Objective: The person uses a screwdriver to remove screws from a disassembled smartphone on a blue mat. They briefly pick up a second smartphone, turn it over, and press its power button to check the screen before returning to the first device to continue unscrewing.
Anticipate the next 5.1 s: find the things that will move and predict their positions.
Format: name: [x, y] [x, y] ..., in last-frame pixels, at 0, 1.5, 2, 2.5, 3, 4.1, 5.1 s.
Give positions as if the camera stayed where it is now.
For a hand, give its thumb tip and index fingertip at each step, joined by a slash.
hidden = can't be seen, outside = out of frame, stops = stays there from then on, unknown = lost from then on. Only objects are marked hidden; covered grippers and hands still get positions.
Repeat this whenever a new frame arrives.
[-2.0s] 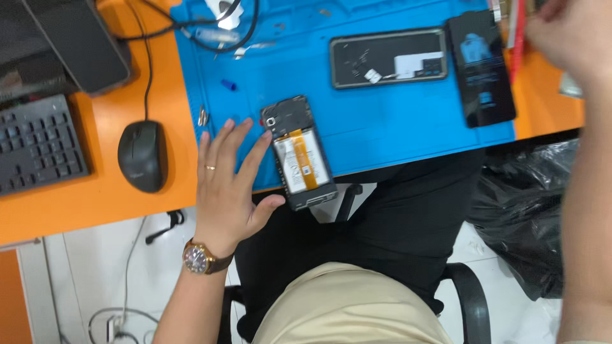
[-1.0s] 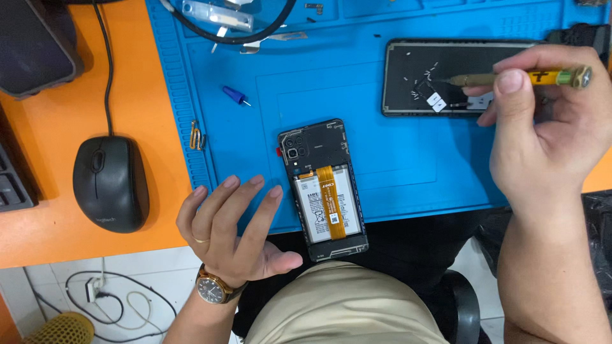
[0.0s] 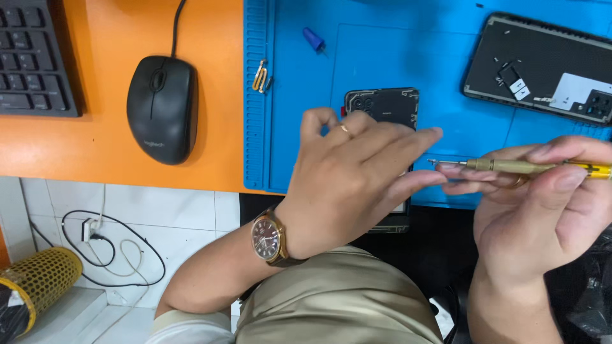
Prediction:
yellow and olive precision screwdriver: [540, 168] [466, 149] [462, 149] [463, 144] [433, 128] [524, 151] [459, 203]
left hand: [444, 182]/[436, 140] [379, 160]/[357, 168] [379, 160]/[357, 172] [374, 158]/[349, 173] [353, 159]/[355, 178] [368, 173]/[353, 179] [362, 184]/[359, 181]
right hand: [573, 175]/[541, 159] [454, 151]/[468, 137] [440, 154]/[462, 134] [429, 148]/[441, 129] [397, 157]/[464, 135] [517, 135]/[496, 128] [449, 216]/[467, 193]

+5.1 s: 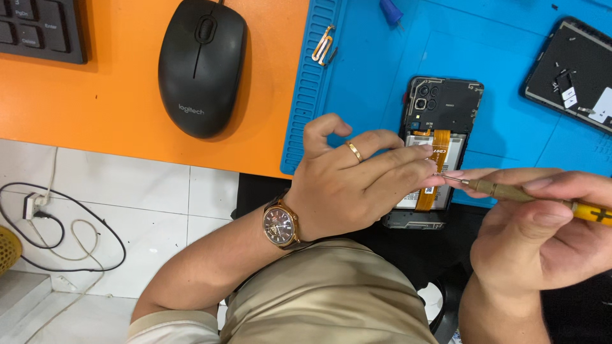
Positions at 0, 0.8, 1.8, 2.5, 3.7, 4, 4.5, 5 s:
yellow and olive precision screwdriver: [545, 201] [539, 198] [563, 108] [538, 93] hidden hidden [558, 165] [546, 206]
left hand: [438, 175]/[432, 171] [437, 170]/[429, 167] [446, 167]/[425, 172] [449, 165]/[421, 171] [442, 169]/[412, 173] [440, 168]/[413, 173] [441, 170]/[412, 177] [446, 181]/[419, 176]
right hand: [552, 214]/[540, 192] [544, 211]/[540, 192] [544, 103]/[549, 97] [490, 92]/[513, 81] [455, 88]/[528, 104] [448, 88]/[519, 106] [514, 161]/[520, 137] [531, 210]/[521, 189]

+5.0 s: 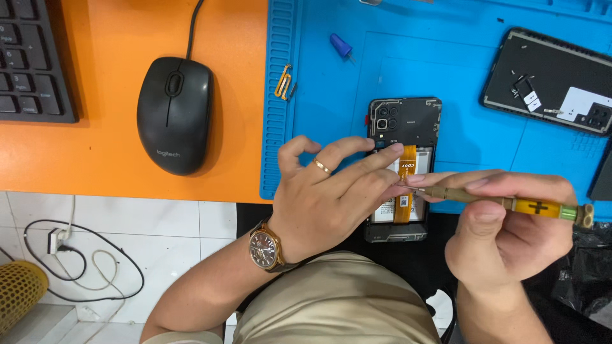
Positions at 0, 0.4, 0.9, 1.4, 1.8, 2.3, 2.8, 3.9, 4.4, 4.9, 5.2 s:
yellow and olive precision screwdriver: [502, 203] [498, 200] [497, 204] [479, 211] [490, 100] hidden hidden [513, 182] [523, 235] [516, 236] [525, 234]
left hand: [413, 185]/[387, 183] [411, 186]/[389, 183] [406, 184]/[391, 183] [405, 182]/[392, 182] [410, 183]/[396, 181] [416, 197]/[420, 193] [397, 185]/[404, 181] [402, 199]/[404, 189] [389, 189]/[407, 179] [414, 203]/[409, 191] [415, 198]/[400, 189]
right hand: [484, 208]/[483, 187] [476, 203]/[479, 187] [472, 208]/[475, 190] [454, 211]/[456, 195] [458, 104]/[454, 99] [440, 137]/[422, 93] [391, 90]/[388, 109] [532, 198]/[505, 179] [523, 247]/[516, 221] [503, 237]/[495, 221] [520, 235]/[518, 216]

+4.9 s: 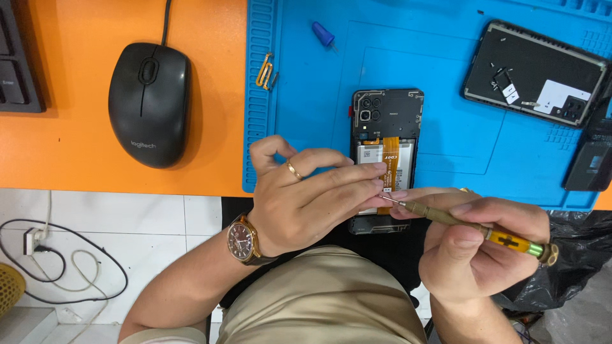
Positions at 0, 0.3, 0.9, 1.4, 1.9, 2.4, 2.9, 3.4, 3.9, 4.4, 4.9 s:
yellow and olive precision screwdriver: [480, 230] [488, 229] [433, 160] [426, 157] [410, 166] [447, 175] [475, 181] [499, 186] [484, 236] [479, 241] [471, 240]
left hand: [385, 199]/[381, 188] [387, 195]/[373, 186] [384, 215]/[368, 206] [380, 213]/[362, 209] [377, 209]/[363, 211] [375, 206]/[363, 211] [382, 205]/[365, 204] [385, 210]/[368, 201] [391, 201]/[369, 200] [386, 205]/[371, 204] [377, 201]/[370, 201]
right hand: [467, 232]/[463, 217] [481, 230]/[483, 212] [411, 163]/[426, 148] [400, 163]/[418, 145] [380, 165]/[388, 152] [392, 145]/[428, 149] [394, 146]/[437, 157] [490, 205]/[480, 194] [479, 250]/[483, 229] [453, 243]/[463, 229] [435, 235]/[451, 221]

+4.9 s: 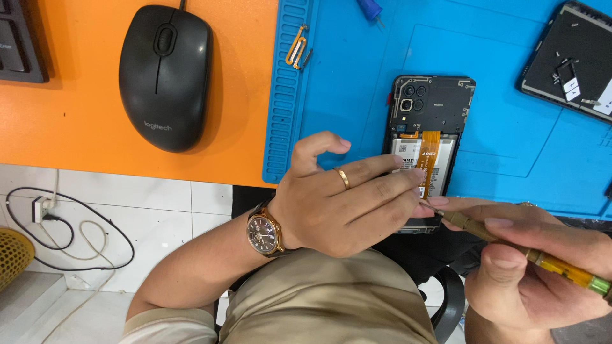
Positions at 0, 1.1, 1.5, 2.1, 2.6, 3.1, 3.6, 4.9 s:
yellow and olive precision screwdriver: [526, 252] [543, 167] [515, 143] [490, 137] [492, 143] outside outside [570, 127]
left hand: [423, 202]/[411, 200] [470, 241]/[454, 112] [455, 256]/[451, 117] [452, 248]/[446, 121] [449, 241]/[447, 121] [454, 249]/[444, 125] [456, 251]/[446, 124] [457, 246]/[454, 123]
right hand: [485, 244]/[498, 227] [507, 162]/[522, 137] [480, 179]/[523, 135] [463, 163]/[522, 144] [476, 157]/[519, 166] outside outside [542, 121]/[558, 110]

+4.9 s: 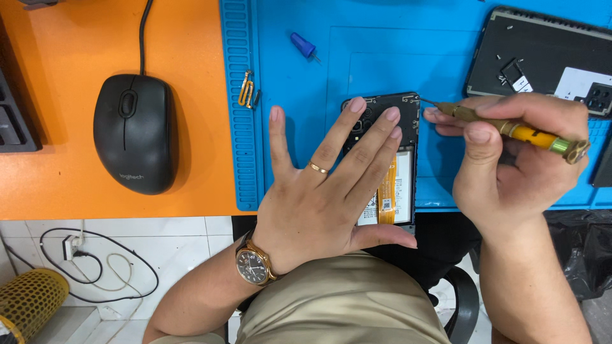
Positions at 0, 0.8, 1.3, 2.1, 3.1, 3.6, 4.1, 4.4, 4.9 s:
yellow and olive precision screwdriver: [507, 129] hidden hidden outside [486, 203] [486, 206] [480, 208] [498, 210] [447, 202]
left hand: [424, 252]/[404, 135] [401, 228]/[374, 142] [419, 260]/[409, 153] [415, 256]/[397, 134] [391, 190]/[389, 172] [382, 190]/[383, 191] [382, 190]/[385, 190] [387, 195]/[398, 187] [379, 201]/[383, 193]
right hand: [477, 126]/[496, 112] [414, 82]/[403, 120] [431, 110]/[421, 110] outside [490, 216]/[484, 187] [488, 219]/[483, 190] [480, 220]/[476, 195] [495, 219]/[489, 194] [440, 210]/[418, 197]

